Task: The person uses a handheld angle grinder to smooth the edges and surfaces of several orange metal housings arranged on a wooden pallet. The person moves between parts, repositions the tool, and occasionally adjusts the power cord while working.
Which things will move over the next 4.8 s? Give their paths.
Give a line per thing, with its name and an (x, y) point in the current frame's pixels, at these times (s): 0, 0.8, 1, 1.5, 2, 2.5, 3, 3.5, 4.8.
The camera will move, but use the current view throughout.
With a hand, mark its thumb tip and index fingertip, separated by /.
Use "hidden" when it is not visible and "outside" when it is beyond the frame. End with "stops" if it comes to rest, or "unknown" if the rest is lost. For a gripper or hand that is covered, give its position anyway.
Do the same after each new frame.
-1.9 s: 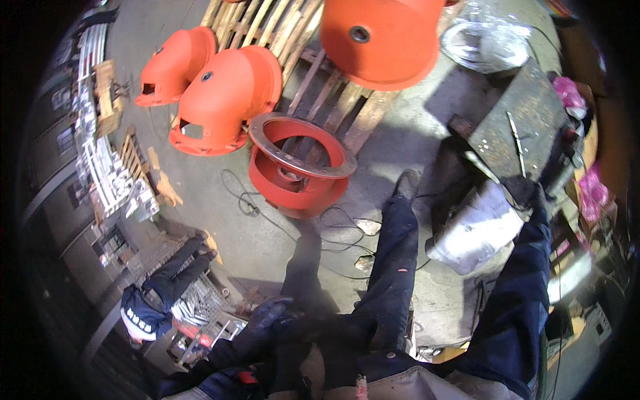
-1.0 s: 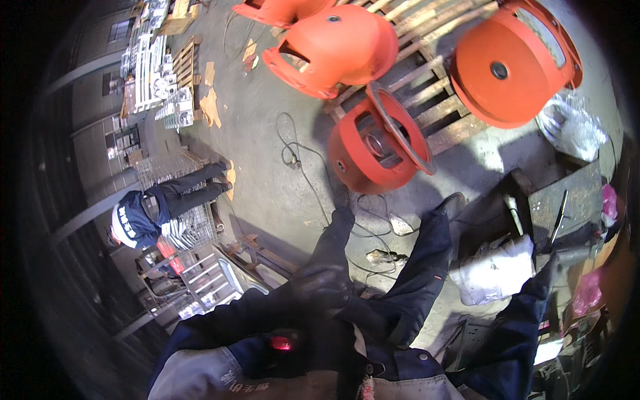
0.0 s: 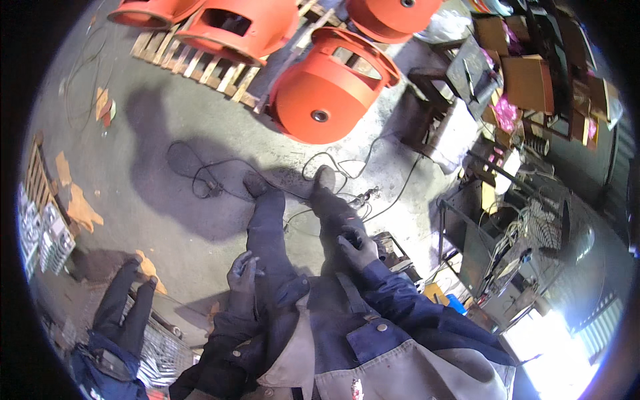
gray corded straight grinder: hidden (411, 301) (411, 301) (411, 301) (408, 300) (409, 300) (404, 303) (307, 353) hidden
left hand: (251, 260)/(249, 252) (279, 250)/(277, 241) (255, 240)/(254, 231) (269, 258)/(266, 247) (272, 317)/(263, 310) (269, 316)/(260, 308) (248, 329)/(244, 319) (154, 297)/(153, 287) (45, 182)/(47, 177)
right hand: (340, 240)/(345, 230) (335, 292)/(336, 293) (296, 307)/(294, 306) (356, 307)/(353, 307) (395, 285)/(392, 282) (401, 285)/(399, 281) (384, 301)/(382, 296) (317, 346)/(312, 320) unknown

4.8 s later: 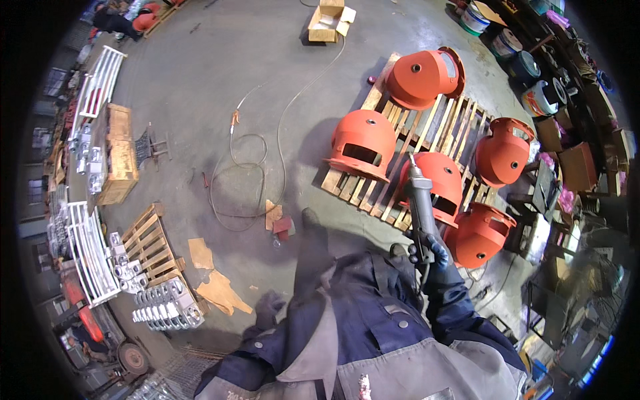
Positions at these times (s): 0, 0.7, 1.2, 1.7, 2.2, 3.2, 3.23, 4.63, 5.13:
gray corded straight grinder: (421, 205) (328, 90) (334, 23) (326, 4) (391, 17) (423, 47) stops
left hand: (276, 295)/(272, 289) (238, 109)/(244, 106) (271, 39)/(276, 44) (325, 14)/(330, 23) (378, 48)/(372, 59) (409, 65)/(404, 69) stops
right hand: (432, 236)/(418, 222) (340, 132)/(331, 134) (325, 75)/(326, 78) (327, 48)/(336, 58) (363, 42)/(372, 56) (400, 59)/(401, 73) (399, 59)/(400, 72) (402, 56)/(398, 68) (402, 56)/(399, 67)

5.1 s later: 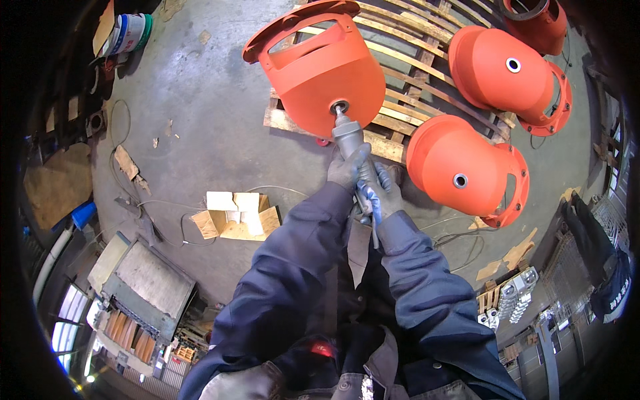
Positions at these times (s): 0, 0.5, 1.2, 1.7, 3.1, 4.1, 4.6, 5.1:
gray corded straight grinder: (353, 150) (358, 150) (353, 150) (353, 147) (362, 145) (443, 219) (455, 202) (449, 198)
left hand: (368, 146)/(362, 147) (367, 149)/(365, 147) (362, 141)/(358, 146) (354, 143)/(354, 150) (370, 143)/(363, 149) (444, 224)/(423, 216) (459, 211)/(439, 199) (457, 210)/(436, 198)
right hand: (365, 173)/(373, 160) (360, 182)/(372, 167) (365, 173)/(368, 159) (359, 172)/(357, 165) (370, 169)/(371, 160) (442, 252)/(445, 235) (450, 220)/(447, 213) (442, 216)/(439, 209)

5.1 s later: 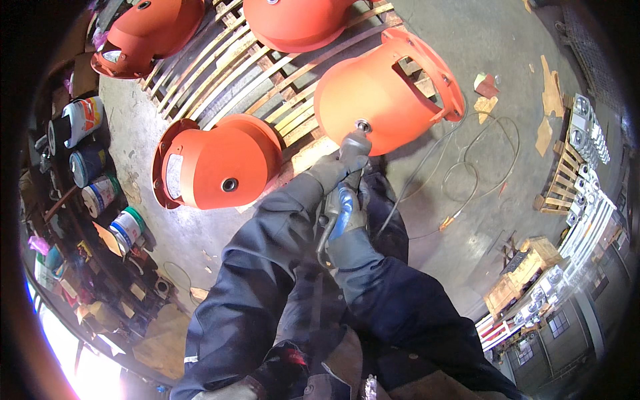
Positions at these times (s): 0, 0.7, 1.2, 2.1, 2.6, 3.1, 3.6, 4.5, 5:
gray corded straight grinder: (352, 160) (353, 161) (354, 163) (356, 165) (354, 164) (351, 166) (356, 177) (275, 239) (251, 207)
left hand: (368, 163)/(354, 166) (366, 167)/(353, 164) (367, 164)/(354, 167) (370, 163)/(358, 164) (366, 167)/(353, 171) (368, 168)/(353, 170) (370, 181)/(361, 178) (257, 251)/(275, 237) (239, 207)/(253, 198)
right hand: (351, 187)/(350, 181) (344, 187)/(351, 180) (343, 195)/(355, 183) (352, 191)/(358, 180) (345, 197)/(360, 186) (345, 195)/(357, 182) (352, 218)/(357, 195) (312, 258)/(309, 216) (266, 222)/(269, 188)

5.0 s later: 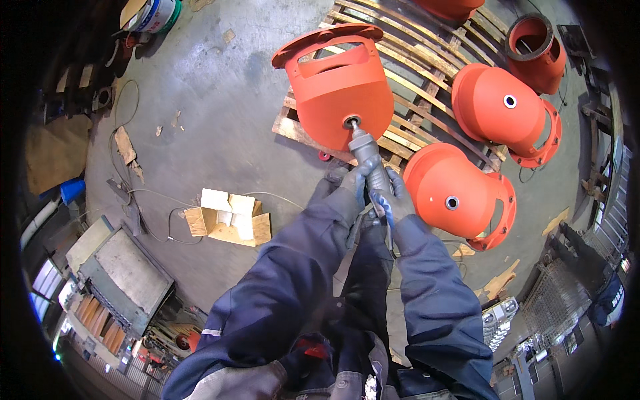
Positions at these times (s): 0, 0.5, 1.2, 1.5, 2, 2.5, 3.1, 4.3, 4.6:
gray corded straight grinder: (370, 165) (359, 155) (365, 174) (391, 241) (451, 303) (501, 368) (456, 371) (561, 357) (580, 324)
cigarette: hidden hidden hidden hidden hidden hidden hidden (569, 329) (590, 304)
left hand: (376, 158)/(382, 164) (360, 155)/(369, 160) (362, 179)/(368, 181) (385, 236)/(389, 230) (454, 333)/(454, 318) (459, 325)/(455, 315) unknown
right hand: (373, 191)/(388, 169) (363, 180)/(375, 168) (371, 221)/(378, 195) (384, 286)/(403, 244) (420, 330)/(434, 311) (479, 376)/(493, 376) (449, 374)/(448, 372) (552, 360)/(552, 356) (572, 327)/(572, 324)

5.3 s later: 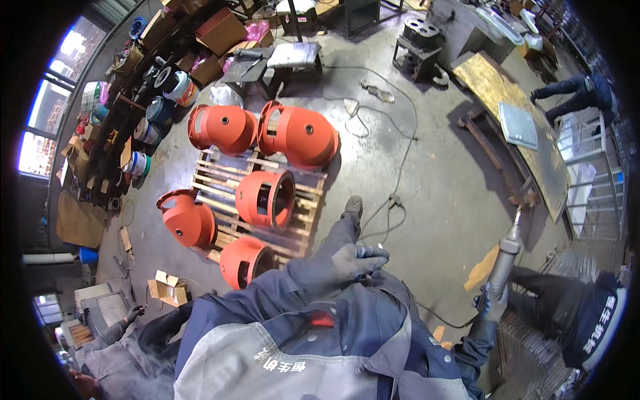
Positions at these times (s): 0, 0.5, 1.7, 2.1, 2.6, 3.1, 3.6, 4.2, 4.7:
gray corded straight grinder: (503, 264) (491, 171) (451, 65) (407, 45) (348, 29) (300, 43) (296, 49) stops
cigarette: (380, 247) (383, 128) (413, 52) (346, 28) (294, 32) (309, 61) (321, 75) (336, 89) hidden
left hand: (384, 264)/(389, 260) (389, 134)/(392, 140) (415, 52)/(412, 54) (345, 26)/(346, 29) (294, 31)/(295, 34) (308, 60)/(308, 65) (318, 75)/(322, 78) (334, 91)/(334, 93) (358, 121)/(350, 128)
right hand: (490, 284)/(500, 277) (484, 192)/(491, 195) (456, 75)/(460, 79) (415, 53)/(420, 55) (354, 33)/(360, 31) (305, 46)/(309, 41) (304, 55)/(306, 47) (343, 79)/(349, 80) (363, 117)/(368, 118)

